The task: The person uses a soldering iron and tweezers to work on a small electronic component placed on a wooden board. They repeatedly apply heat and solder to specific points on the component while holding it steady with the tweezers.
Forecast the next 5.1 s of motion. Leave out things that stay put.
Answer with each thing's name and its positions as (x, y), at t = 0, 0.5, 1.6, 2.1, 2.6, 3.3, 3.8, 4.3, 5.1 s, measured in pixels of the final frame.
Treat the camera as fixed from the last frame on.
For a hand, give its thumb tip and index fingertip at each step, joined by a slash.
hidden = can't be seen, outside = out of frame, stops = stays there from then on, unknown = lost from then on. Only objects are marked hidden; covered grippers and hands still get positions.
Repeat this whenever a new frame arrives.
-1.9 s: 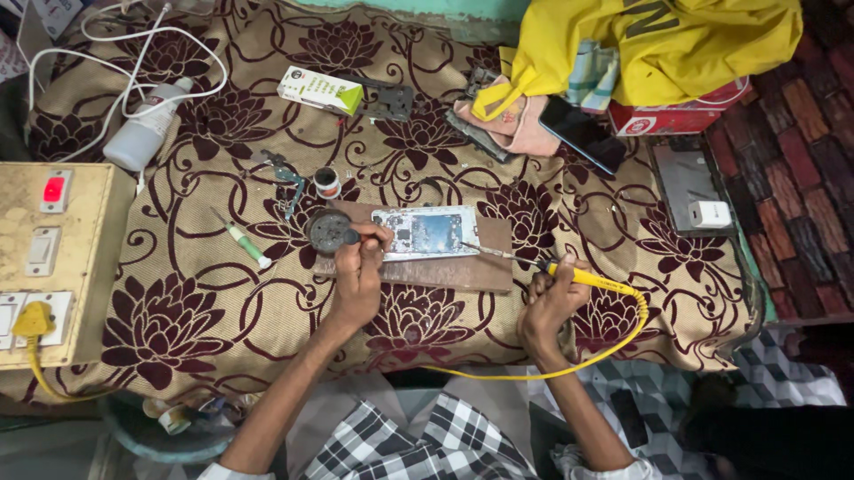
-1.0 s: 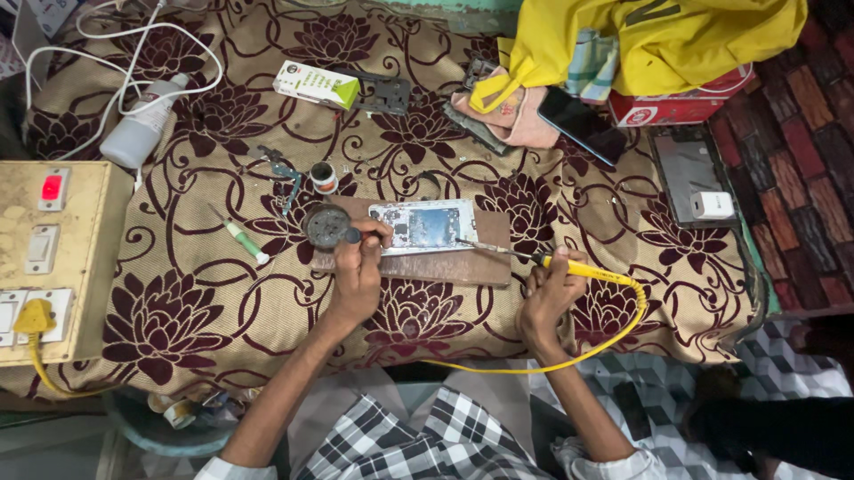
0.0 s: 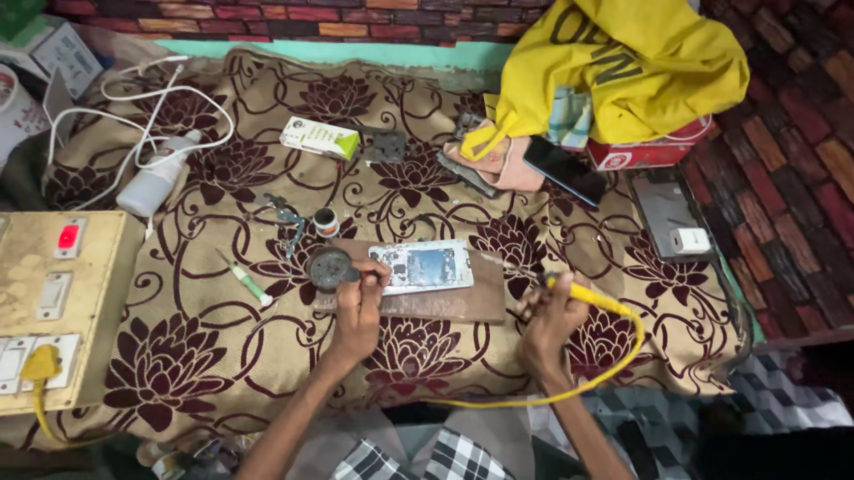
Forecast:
yellow soldering iron: (552, 283) (542, 276) (537, 278) stops
small black and red screwdriver: (366, 277) (365, 279) (366, 279) (374, 284) (398, 258) (422, 233) (417, 220) (422, 222) (424, 223)
left hand: (371, 274)/(382, 272) (373, 274)/(383, 276) (374, 275)/(386, 281) (378, 278)/(391, 285) (404, 256)/(416, 263) (428, 226)/(436, 235) (413, 209)/(426, 219) (418, 212)/(431, 221) (422, 212)/(434, 223)
right hand: (566, 275)/(547, 283) (555, 263)/(549, 272) (555, 265)/(545, 275) (549, 264)/(548, 276) stops

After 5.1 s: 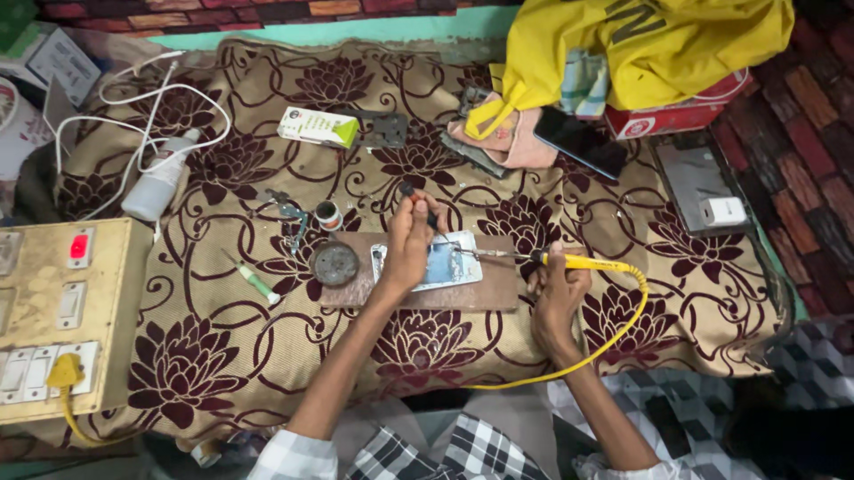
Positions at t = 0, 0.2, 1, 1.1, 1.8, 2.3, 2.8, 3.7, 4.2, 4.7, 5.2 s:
left hand: (423, 199)/(436, 210) (430, 204)/(443, 213) (433, 208)/(442, 217) (432, 215)/(444, 214) (437, 217)/(448, 222) (435, 213)/(444, 214) stops

